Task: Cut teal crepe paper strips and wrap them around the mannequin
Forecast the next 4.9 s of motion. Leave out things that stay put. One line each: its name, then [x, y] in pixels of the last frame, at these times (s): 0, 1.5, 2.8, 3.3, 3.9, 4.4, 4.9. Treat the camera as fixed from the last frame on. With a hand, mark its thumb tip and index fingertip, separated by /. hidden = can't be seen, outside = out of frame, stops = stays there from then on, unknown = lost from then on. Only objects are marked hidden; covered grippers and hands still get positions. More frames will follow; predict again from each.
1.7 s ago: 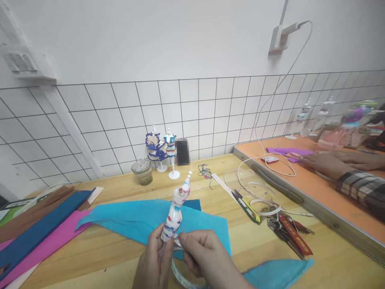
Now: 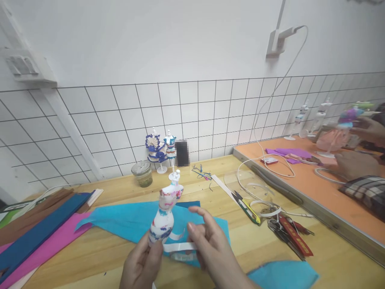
small white mannequin with pink and blue paper scraps: [165, 215] [178, 217] [183, 216] [186, 222] [189, 212] stops
roll of white double-sided tape: [182, 247] [185, 281] [183, 273] [179, 281] [178, 266] [182, 270] [186, 274]
left hand: [163, 238]/[164, 247] [168, 233]/[170, 233] [164, 237]/[156, 214] [159, 231]/[150, 214] unknown
right hand: [189, 221]/[187, 213] [174, 241]/[186, 258] [174, 249]/[171, 246] [176, 255]/[171, 251] [187, 218]/[187, 250] [184, 223]/[188, 250] [172, 253]/[171, 256]

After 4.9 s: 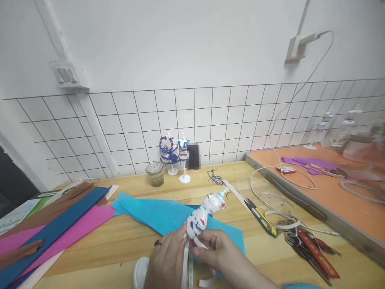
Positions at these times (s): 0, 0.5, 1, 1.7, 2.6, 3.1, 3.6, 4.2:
small white mannequin with pink and blue paper scraps: [203, 214] [180, 200] [174, 201] [166, 201] [170, 204] [177, 207] [185, 213] [186, 216]
roll of white double-sided tape: [202, 271] [186, 255] [184, 253] [181, 248] [178, 258] [180, 263] [176, 271] [178, 272]
small black thread snips: [250, 206] [250, 206] [250, 206] [250, 206] [264, 211] [210, 234] [189, 239] hidden
left hand: [183, 243]/[188, 229] [175, 227]/[173, 225] [176, 227]/[173, 227] [174, 226]/[164, 223] [178, 229]/[169, 222] [184, 236]/[174, 230] [189, 243]/[176, 236] [194, 250]/[184, 238]
right hand: [189, 249]/[187, 253] [188, 250]/[181, 267] [188, 262]/[180, 276] [226, 210]/[225, 211] [282, 215]/[275, 221] [217, 234]/[218, 245] [191, 234]/[209, 248] [188, 236]/[199, 252]

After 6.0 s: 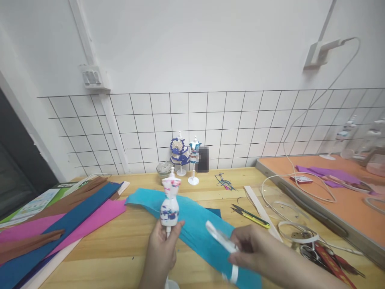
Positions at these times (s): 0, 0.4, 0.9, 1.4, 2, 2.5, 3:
small white mannequin with pink and blue paper scraps: [170, 201] [174, 203] [179, 203] [191, 205] [161, 196] [171, 198] [172, 199]
roll of white double-sided tape: [221, 238] [233, 192] [229, 193] stops
left hand: [186, 221]/[179, 219] [186, 221]/[183, 223] [188, 224]/[186, 224] [193, 230]/[192, 214] [164, 218]/[155, 203] [170, 220]/[159, 203] [173, 228]/[172, 211]
right hand: [232, 255]/[241, 257] [236, 196]/[237, 199] [228, 206]/[218, 201] [186, 235]/[192, 218] outside unknown

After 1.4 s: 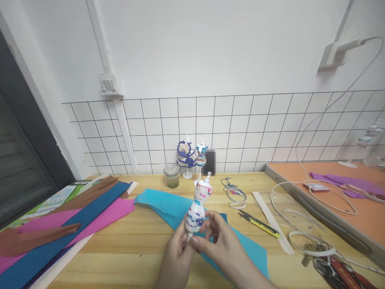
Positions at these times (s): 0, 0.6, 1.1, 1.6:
small white mannequin with pink and blue paper scraps: [198, 207] [169, 196] [179, 199] [179, 200]
left hand: [200, 231]/[198, 215] [172, 218]/[163, 203] [178, 220]/[167, 203] [181, 228]/[179, 212]
right hand: [193, 235]/[198, 220] outside unknown

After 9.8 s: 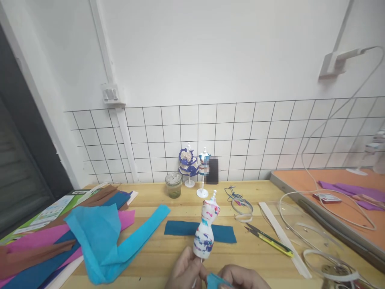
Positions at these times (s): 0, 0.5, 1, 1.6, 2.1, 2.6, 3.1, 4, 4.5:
small white mannequin with pink and blue paper scraps: [206, 230] [216, 233] [210, 227] [174, 207] [157, 205] [159, 207] [196, 221] [191, 218] [184, 217]
long folded teal crepe paper strip: [217, 282] [217, 288] outside [215, 265] [234, 282] [250, 285] outside outside outside
left hand: [203, 253]/[203, 261] [213, 261]/[214, 268] [216, 271]/[213, 260] [187, 240]/[181, 231] [170, 232]/[166, 225] [176, 236]/[170, 225] [215, 273]/[205, 246] [215, 266]/[197, 243] [205, 256]/[191, 241]

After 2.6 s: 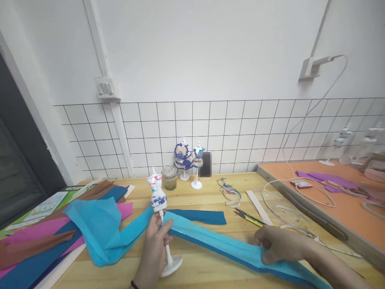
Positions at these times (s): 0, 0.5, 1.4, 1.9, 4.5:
small white mannequin with pink and blue paper scraps: [158, 193] [191, 203] [187, 202] [180, 202] [203, 218]
small black thread snips: [241, 213] [241, 213] [241, 213] [241, 213] [229, 241]
long folded teal crepe paper strip: [235, 249] [268, 262] [267, 263] [259, 264] [243, 259]
left hand: [174, 216]/[168, 209] [207, 240]/[199, 223] [207, 237]/[192, 223] [199, 230]/[187, 222] [219, 256]/[215, 255]
right hand: [268, 261]/[257, 256] [203, 238]/[203, 238] [210, 223]/[210, 232] [204, 230]/[207, 238] [234, 237]/[232, 248]

